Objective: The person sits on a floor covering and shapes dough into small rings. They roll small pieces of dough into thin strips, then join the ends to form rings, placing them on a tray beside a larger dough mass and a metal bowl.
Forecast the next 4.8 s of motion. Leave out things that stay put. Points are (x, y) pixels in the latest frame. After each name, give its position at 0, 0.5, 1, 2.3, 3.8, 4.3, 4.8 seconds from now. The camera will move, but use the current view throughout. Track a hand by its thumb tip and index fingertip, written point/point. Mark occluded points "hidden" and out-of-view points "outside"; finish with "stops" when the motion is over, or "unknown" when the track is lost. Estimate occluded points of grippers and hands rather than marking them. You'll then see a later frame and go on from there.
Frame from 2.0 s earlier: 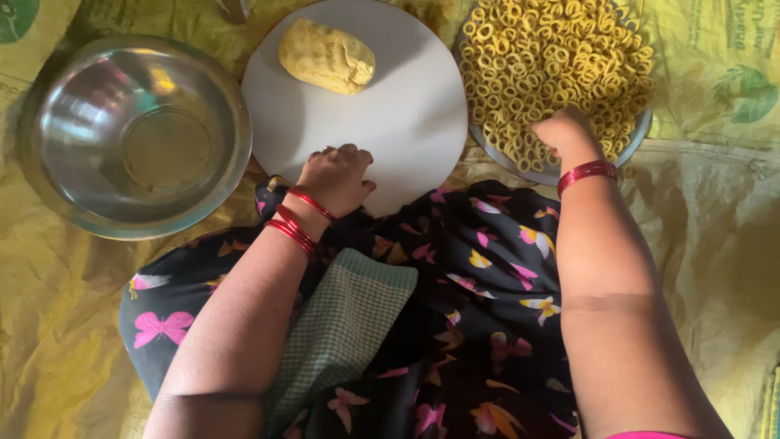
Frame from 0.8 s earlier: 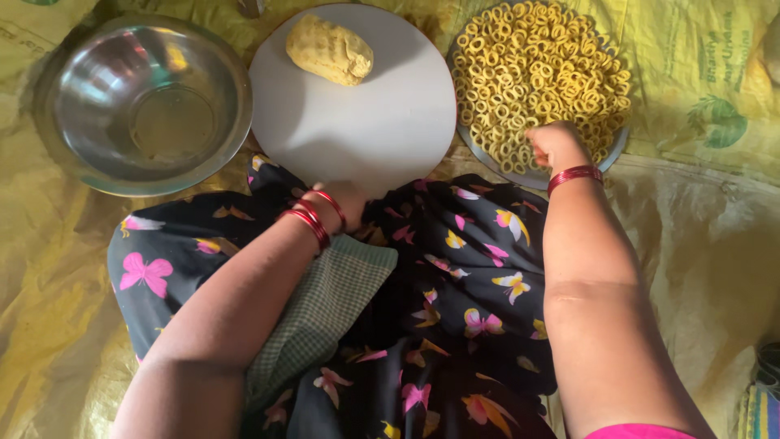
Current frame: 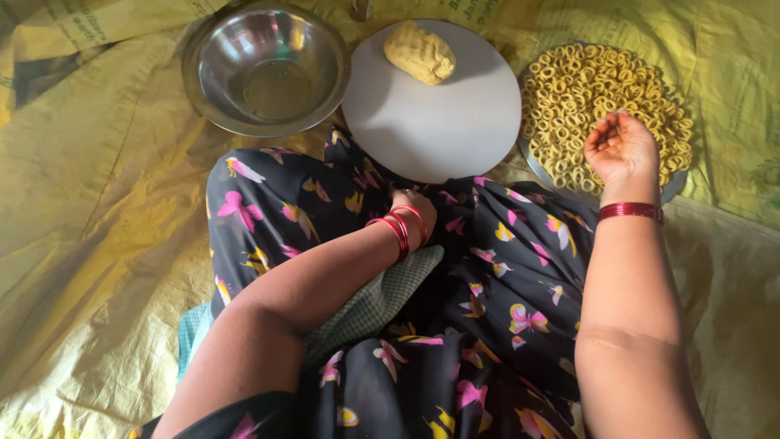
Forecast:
steel bowl: (268, 71) (268, 71) (268, 71) outside outside outside outside
left hand: (419, 236)/(418, 224) (396, 223)/(392, 221) (366, 208)/(366, 211) (163, 29)/(147, 43) (223, 9)/outside (222, 14)/outside outside
right hand: (623, 112)/(621, 115) (760, 121)/(734, 107) (747, 112)/(739, 83) (559, 110)/(559, 112) (536, 112)/(536, 111) stops

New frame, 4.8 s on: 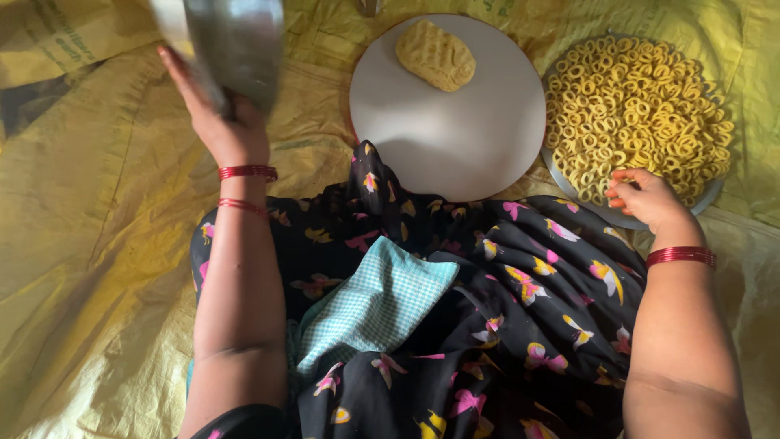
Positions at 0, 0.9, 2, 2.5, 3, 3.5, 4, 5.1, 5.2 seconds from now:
steel bowl: (225, 46) (378, 55) (263, 93) (281, 106) (281, 98) (279, 99) (268, 96) stops
round tray of dough rings: (636, 128) (636, 128) (636, 128) (636, 128) (636, 128) (637, 121) (640, 103) (630, 92) (631, 91)
left hand: (229, 102)/(176, 65) (304, 107)/(304, 98) (330, 149)/(308, 126) (318, 189)/(315, 173) (345, 155)/(318, 136) (340, 152)/(323, 134) (338, 157)/(321, 133) (333, 152)/(318, 137) (332, 153)/(317, 139)
right hand: (615, 183)/(612, 178) (607, 182)/(605, 177) (583, 172)/(582, 163) (582, 168)/(585, 160) (625, 193)/(623, 201) (648, 208)/(643, 207) (629, 193)/(630, 194) (603, 180)/(597, 184) (591, 183)/(586, 188)

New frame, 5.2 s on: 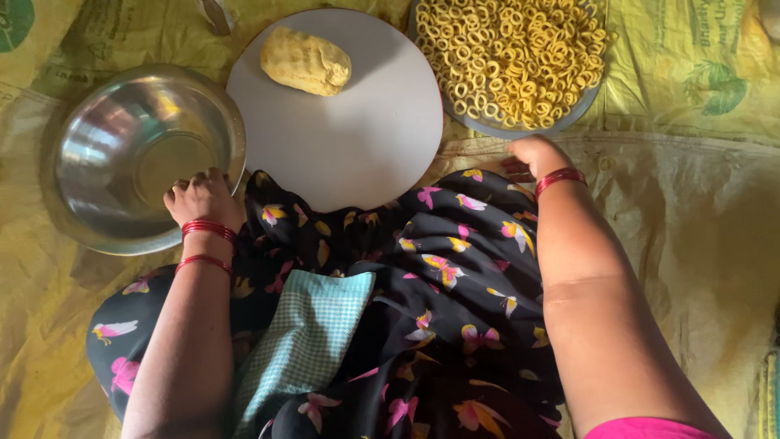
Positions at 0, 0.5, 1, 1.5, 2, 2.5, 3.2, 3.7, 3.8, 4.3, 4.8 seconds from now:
round tray of dough rings: (508, 52) (513, 58) (532, 56) (528, 58) (531, 65) (528, 75) stops
left hand: (242, 194)/(221, 184) (239, 194)/(220, 188) (240, 195)/(221, 189) (242, 195)/(220, 187) (236, 194)/(219, 188) (236, 194)/(219, 188) (242, 197)/(221, 183) (273, 188)/(264, 156) (311, 212)/(311, 194) (365, 255)/(354, 240) (348, 279)/(349, 274)
right hand: (508, 145)/(506, 150) (524, 128)/(521, 132) (554, 133)/(558, 133) (546, 137)/(545, 139) (544, 150)/(545, 149) (540, 159)/(539, 164) (446, 134)/(450, 134) (407, 194)/(402, 165) stops

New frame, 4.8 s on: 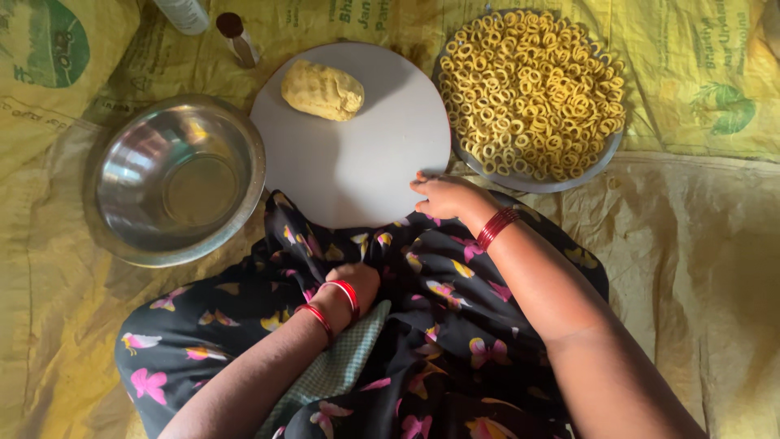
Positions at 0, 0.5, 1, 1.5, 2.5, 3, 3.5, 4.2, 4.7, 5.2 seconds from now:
small piece of dough: hidden hidden hidden hidden (362, 107) (391, 128) (389, 180) (396, 161) hidden hidden
left hand: (363, 296)/(363, 291) (352, 220)/(346, 206) (341, 206)/(338, 191) (343, 209)/(338, 197) (343, 211)/(340, 200) (340, 215)/(339, 207) (339, 219)/(339, 203) stops
right hand: (420, 209)/(413, 185) (402, 173)/(400, 168) (362, 115)/(349, 93) (362, 116)/(356, 106) (362, 106)/(367, 94) (397, 122)/(392, 114) (385, 178)/(387, 172) (381, 176)/(404, 145) (366, 177)/(376, 142) (362, 202)/(364, 162)

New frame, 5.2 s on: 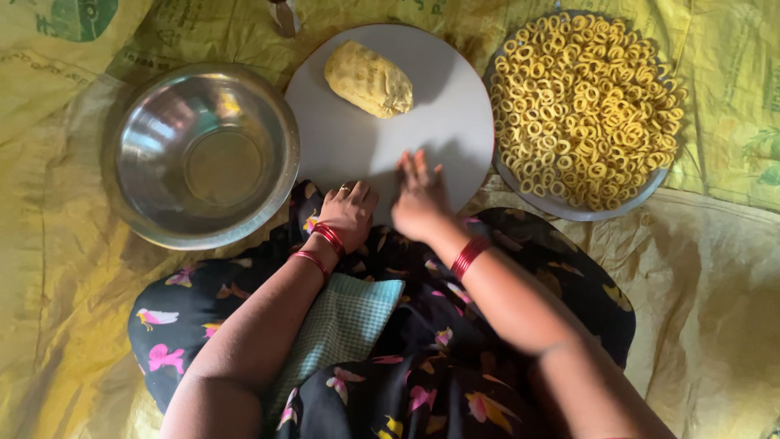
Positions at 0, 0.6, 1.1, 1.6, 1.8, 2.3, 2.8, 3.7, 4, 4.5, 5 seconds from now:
steel bowl: (201, 156) (201, 156) (201, 156) (201, 156) (201, 156) (223, 178) (200, 178) (205, 167) stops
small piece of dough: hidden hidden hidden hidden (418, 163) (395, 179) (369, 196) (378, 187) (378, 187) (378, 187) (368, 189)
left hand: (367, 217)/(373, 201) (365, 220)/(371, 203) (364, 217)/(369, 198) (364, 220)/(369, 199) (338, 206)/(337, 173) (292, 244)/(283, 239) (280, 247)/(269, 228) (364, 217)/(365, 208) (365, 220)/(366, 212) stops
right hand: (394, 202)/(402, 161) (412, 186)/(422, 145) (397, 205)/(388, 162) (399, 221)/(392, 180) (423, 192)/(420, 145) (402, 187)/(402, 154) (369, 202)/(355, 182) (393, 177)/(392, 176) (394, 176)/(396, 165) (408, 170)/(407, 153) (378, 193)/(367, 183)

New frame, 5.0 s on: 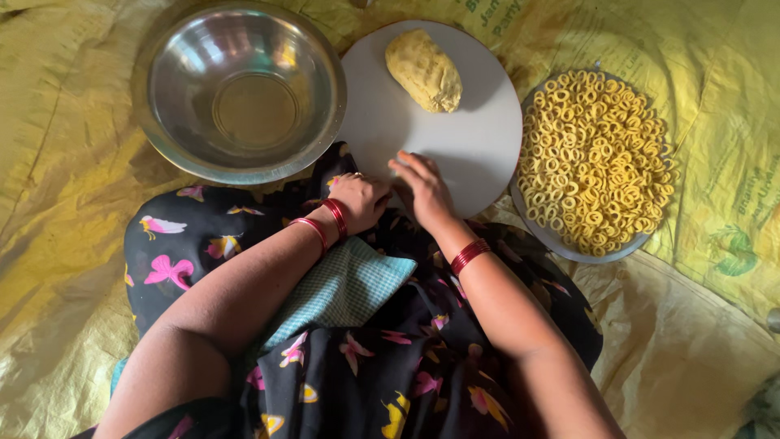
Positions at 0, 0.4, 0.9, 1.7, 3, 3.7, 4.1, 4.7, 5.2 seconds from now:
small piece of dough: (395, 172) (435, 159) (430, 162) hidden hidden hidden hidden hidden (411, 142)
left hand: (385, 203)/(384, 195) (382, 202)/(384, 196) (386, 203)/(384, 198) (383, 178)/(379, 172) (382, 148)/(384, 142) (372, 153)/(367, 142) (374, 155)/(368, 142) (378, 155)/(372, 152) (382, 153)/(380, 145)
right hand: (404, 179)/(398, 165) (434, 159)/(441, 151) (419, 166)/(445, 139) (381, 190)/(403, 155) (391, 193)/(401, 155) (406, 177)/(423, 144) (391, 189)/(403, 153) (403, 175)/(427, 144) (414, 157)/(412, 145)

